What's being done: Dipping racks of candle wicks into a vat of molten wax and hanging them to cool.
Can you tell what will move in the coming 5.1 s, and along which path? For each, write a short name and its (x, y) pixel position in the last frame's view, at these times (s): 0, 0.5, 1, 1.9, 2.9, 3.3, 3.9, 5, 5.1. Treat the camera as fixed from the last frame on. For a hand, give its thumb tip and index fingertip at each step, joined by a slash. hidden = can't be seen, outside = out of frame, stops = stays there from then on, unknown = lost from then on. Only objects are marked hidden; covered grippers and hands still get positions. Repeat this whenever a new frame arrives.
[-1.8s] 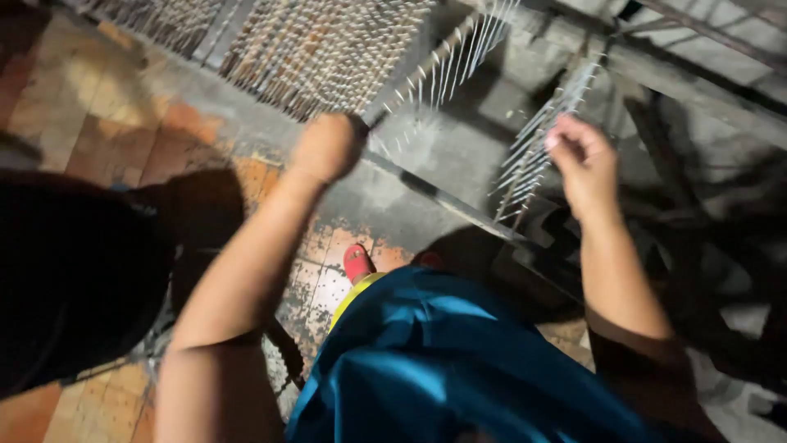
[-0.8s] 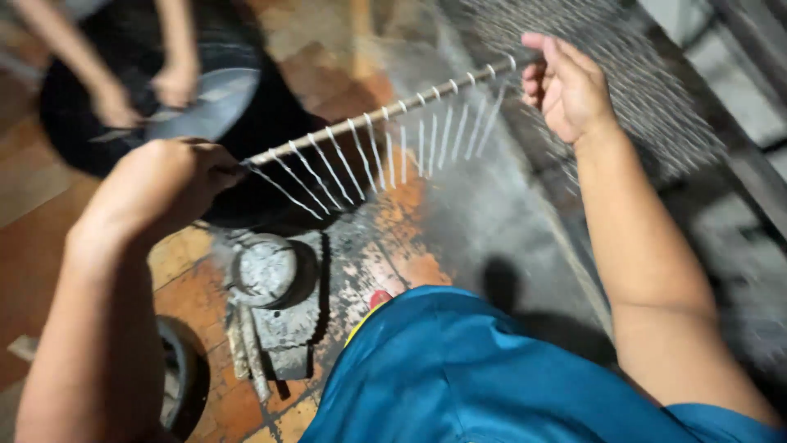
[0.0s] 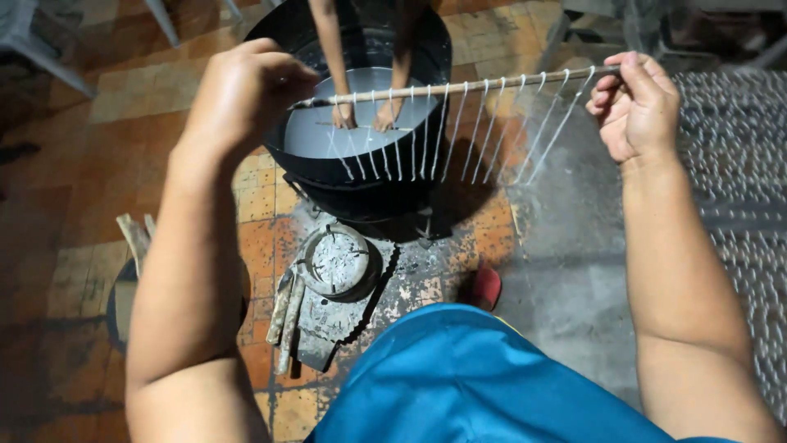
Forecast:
wooden rod with hanging candle wicks: (400, 94) (450, 18) outside (345, 32) (345, 32) outside (325, 8) (357, 125) (356, 129)
left hand: (316, 92)/(317, 82) (376, 42)/(372, 33) outside (297, 43)/(292, 42) (284, 50)/(285, 45) (270, 23)/(267, 18) (271, 36)/(269, 34) (328, 134)/(329, 136) (331, 138)/(332, 139)
right hand: (627, 56)/(615, 63) outside outside (448, 2)/outside (431, 38)/(425, 21) (420, 14)/outside outside (417, 97)/(405, 90) (416, 89)/(404, 85)

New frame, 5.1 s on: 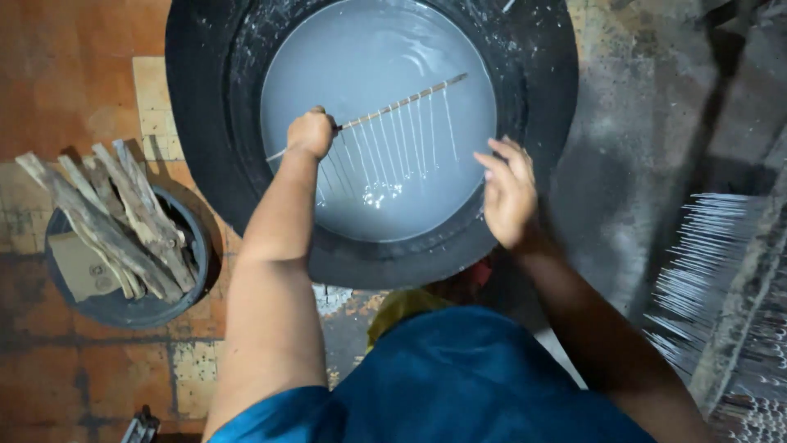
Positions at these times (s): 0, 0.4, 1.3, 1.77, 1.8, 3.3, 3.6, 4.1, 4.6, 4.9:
wooden rod with hanging candle wicks: (369, 117) (378, 129) (371, 110) (371, 111) (372, 108) (366, 204) (358, 231) (330, 236) (308, 233) (310, 188)
left hand: (332, 129)/(332, 129) (341, 138)/(342, 140) (337, 125)/(338, 124) (340, 122)/(340, 124) (340, 120)/(339, 122) (213, 254)/(199, 231) (202, 278)/(199, 244) (624, 156)/(579, 130) (542, 167)/(534, 144) (365, 172)/(355, 225)
right hand: (492, 168)/(475, 158) (491, 175)/(482, 161) (497, 176)/(482, 164) (498, 174)/(484, 160) (499, 173)/(485, 159) (678, 124)/(673, 105) (679, 153)/(676, 131) (666, 161)/(663, 152) (654, 147)/(658, 131) (616, 113)/(618, 102)

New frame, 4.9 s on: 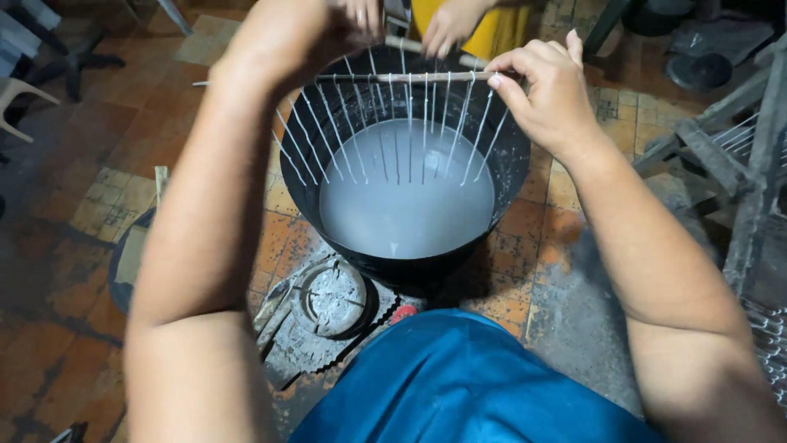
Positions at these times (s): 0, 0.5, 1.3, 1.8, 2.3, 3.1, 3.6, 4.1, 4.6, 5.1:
wooden rod with hanging candle wicks: (350, 79) (393, 165) (403, 195) (401, 198) (399, 188) (366, 128) (362, 124) (340, 124) stops
left hand: (373, 36)/(364, 44) (367, 173)/(363, 167) (381, 194)/(382, 199) (384, 197)/(381, 201) (380, 188)/(378, 189) (347, 130)/(349, 130) (340, 129)/(342, 124) (353, 85)/(354, 90) (447, 112)/(445, 110) (427, 120)/(424, 117)
right hand: (492, 78)/(493, 74) (468, 171)/(472, 140) (470, 203)/(465, 192) (472, 194)/(466, 183) (472, 186)/(471, 171) (462, 135)/(460, 125) (472, 129)/(474, 128) (471, 126)/(475, 129) (460, 120)/(466, 123) (459, 119)/(465, 124)

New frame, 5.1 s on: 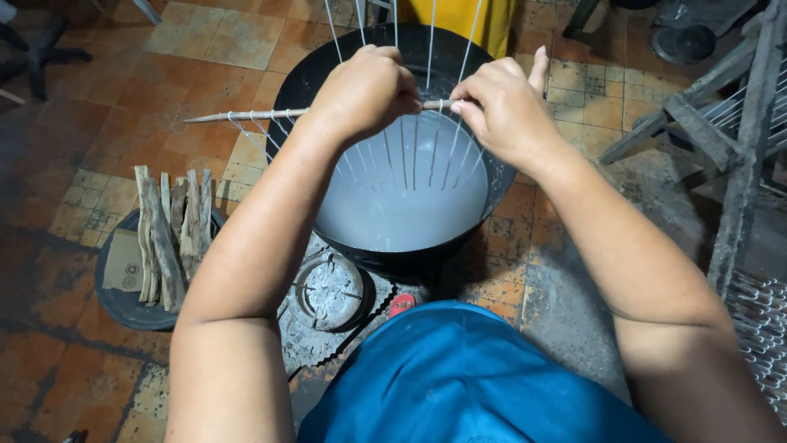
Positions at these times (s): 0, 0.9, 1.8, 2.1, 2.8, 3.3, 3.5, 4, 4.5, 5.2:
wooden rod with hanging candle wicks: (330, 111) (384, 176) (400, 190) (400, 191) (384, 159) (360, 136) (356, 136) (355, 130) (340, 127) (353, 125)
left hand: (418, 107)/(415, 105) (369, 180)/(369, 177) (385, 194)/(381, 192) (386, 195)/(382, 193) (363, 166)/(361, 165) (343, 146)/(348, 137) (343, 143)/(347, 135) (350, 150)/(334, 135) (453, 108)/(449, 111) (335, 140)/(335, 123)
right hand: (452, 106)/(458, 111) (449, 173)/(448, 142) (454, 182)/(445, 191) (455, 179)/(446, 189) (478, 148)/(475, 145) (460, 138)/(457, 122) (465, 131)/(464, 125) (469, 122)/(474, 128) (469, 115)/(474, 121) (460, 118)/(465, 119)

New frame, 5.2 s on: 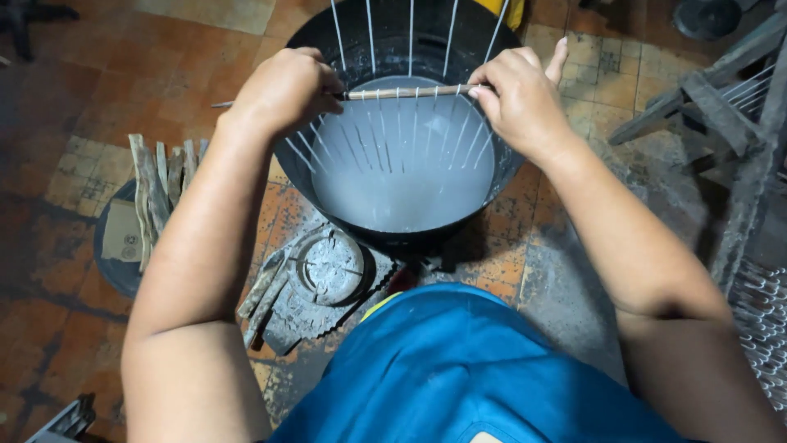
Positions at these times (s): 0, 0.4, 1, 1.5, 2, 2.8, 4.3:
wooden rod with hanging candle wicks: (359, 95) (356, 96) (360, 99) (371, 121) (402, 152) (409, 159) outside
left hand: (339, 111)/(340, 92) (304, 89)/(315, 83) (323, 103)/(323, 93) (352, 133)/(351, 107) (378, 155)/(376, 154) (382, 170)/(380, 166) outside
right hand: (473, 90)/(478, 92) (480, 97)/(485, 98) (485, 97)/(488, 99) (473, 120)/(476, 119) (462, 170)/(460, 140) (463, 193)/(456, 176) (458, 186)/(452, 180)

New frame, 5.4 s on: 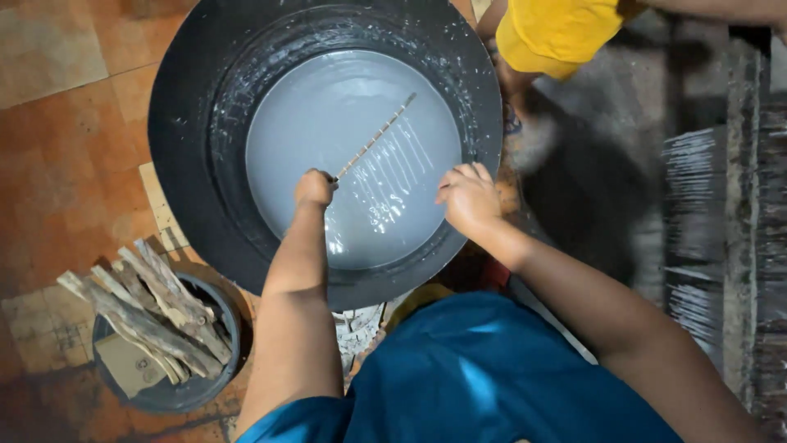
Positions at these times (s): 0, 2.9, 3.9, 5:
wooden rod with hanging candle wicks: (354, 161) outside outside outside
left hand: (338, 185)/(332, 181) (694, 264)/(697, 255) outside outside
right hand: (446, 201)/(440, 202) outside outside outside

